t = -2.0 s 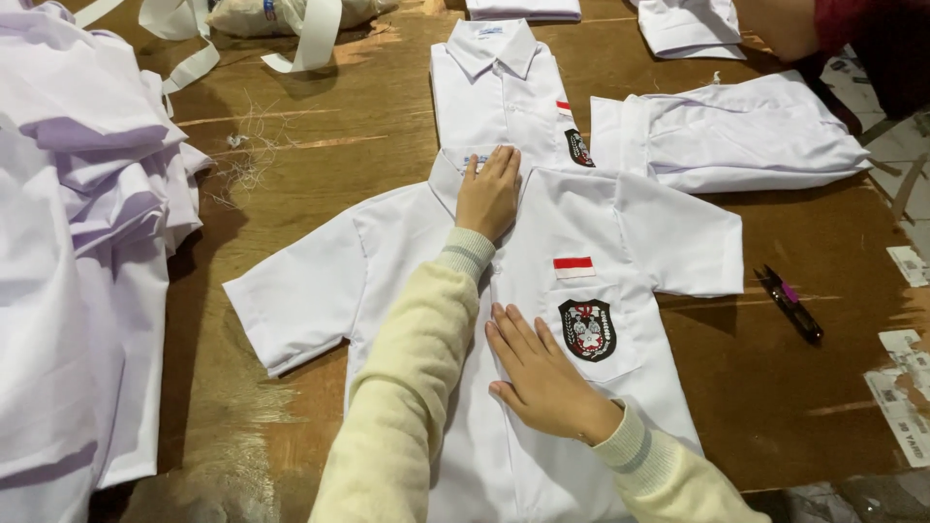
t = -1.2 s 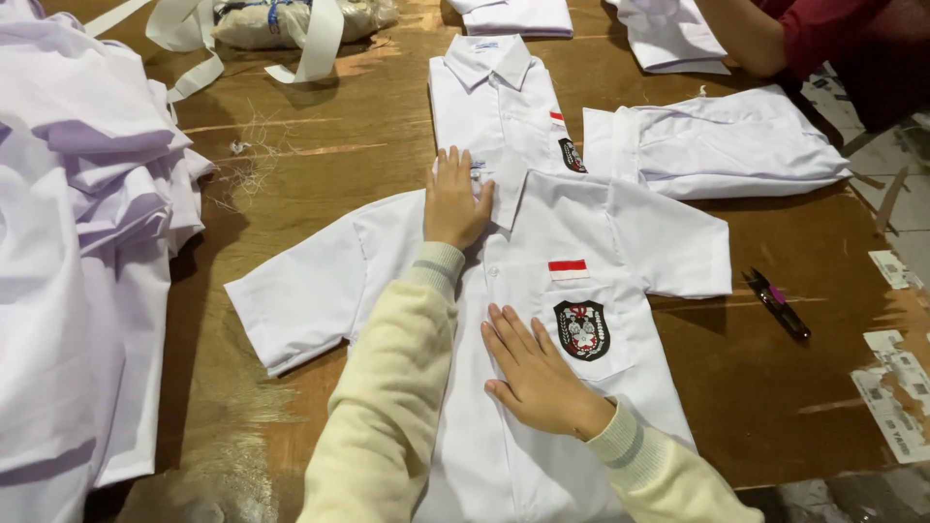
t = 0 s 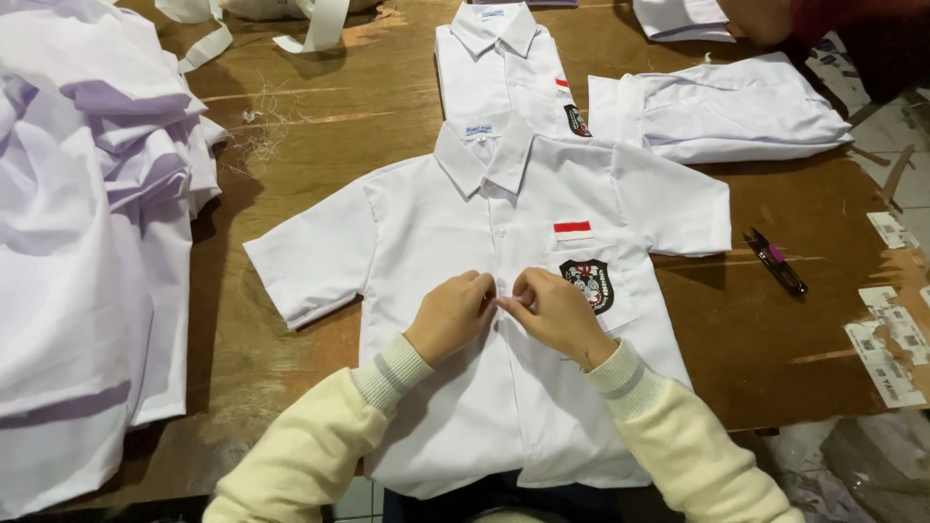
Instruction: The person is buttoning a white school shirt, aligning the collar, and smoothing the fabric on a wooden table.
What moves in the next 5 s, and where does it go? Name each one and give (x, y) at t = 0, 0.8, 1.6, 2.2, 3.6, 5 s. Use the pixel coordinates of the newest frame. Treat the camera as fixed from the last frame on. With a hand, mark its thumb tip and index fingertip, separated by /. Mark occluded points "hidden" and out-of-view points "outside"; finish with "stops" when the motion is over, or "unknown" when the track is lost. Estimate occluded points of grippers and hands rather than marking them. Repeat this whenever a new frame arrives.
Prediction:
left hand: (492, 303)/(486, 302) (512, 292)/(504, 287) (514, 291)/(507, 288) (514, 290)/(508, 285) (513, 289)/(508, 285) (521, 279)/(507, 281)
right hand: (506, 301)/(518, 294) (522, 288)/(522, 286) (526, 286)/(525, 283) (524, 284)/(528, 264) (527, 288)/(535, 260) (516, 286)/(533, 253)

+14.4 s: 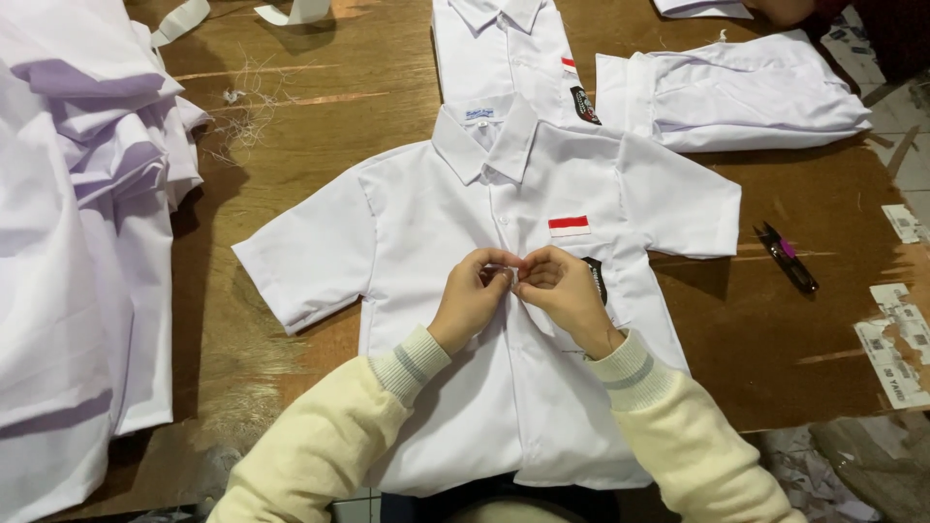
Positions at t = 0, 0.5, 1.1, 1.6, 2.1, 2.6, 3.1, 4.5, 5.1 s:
left hand: (508, 275)/(521, 265) (509, 278)/(518, 263) (509, 285)/(508, 271) (507, 284)/(499, 280) (504, 282)/(485, 286) (498, 282)/(484, 291) (504, 283)/(515, 274) (518, 290)/(518, 272) (515, 291)/(497, 275)

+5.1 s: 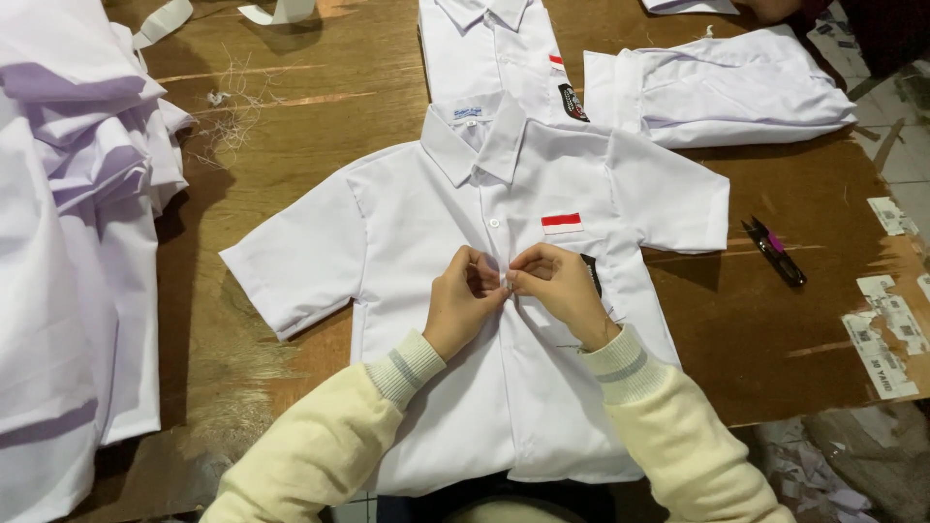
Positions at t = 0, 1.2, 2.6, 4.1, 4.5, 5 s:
left hand: (506, 291)/(487, 275) (504, 288)/(479, 281) (498, 283)/(487, 268) (514, 241)/(511, 201) (471, 175)/(488, 175) (379, 172)/(356, 158)
right hand: (505, 276)/(512, 266) (512, 271)/(514, 263) (503, 290)/(512, 275) (484, 410)/(487, 336) (528, 406)/(504, 339) (592, 147)/(614, 131)

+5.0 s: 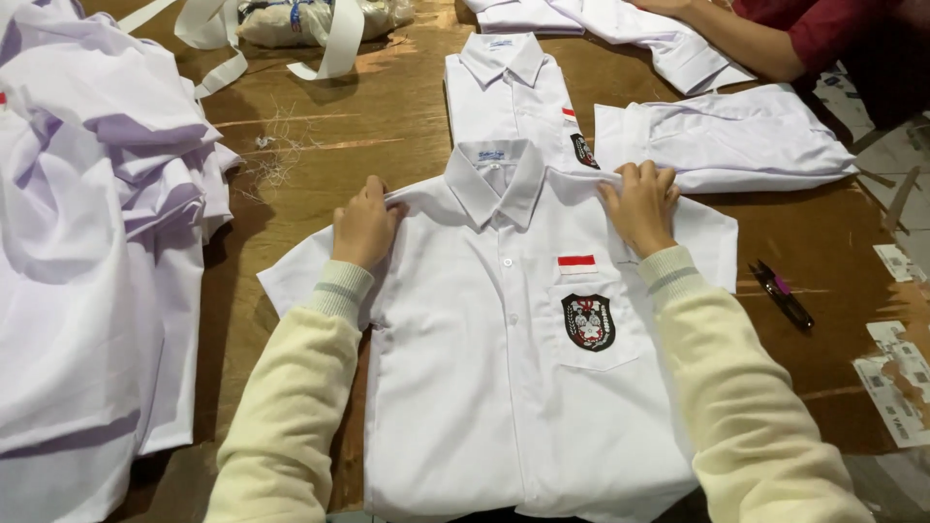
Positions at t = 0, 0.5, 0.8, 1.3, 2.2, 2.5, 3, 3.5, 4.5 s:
white short-sleeved school shirt: (511, 327) (533, 281) (504, 237) (499, 260) (499, 260) (499, 260) (502, 265) stops
left hand: (403, 208)/(383, 195) (364, 44)/(337, 60) (389, 65)/(362, 43) (491, 246)/(483, 220) (476, 429)/(459, 365) (442, 492)/(414, 408) (341, 479)/(358, 458) (375, 497)/(389, 478) (537, 506)/(532, 484)
right hand: (601, 189)/(621, 175) (697, 50)/(740, 60) (617, 66)/(654, 49) (502, 239)/(524, 196) (592, 418)/(591, 358) (643, 458)/(644, 389) (732, 443)/(700, 419) (703, 455)/(676, 417) (560, 483)/(549, 468)

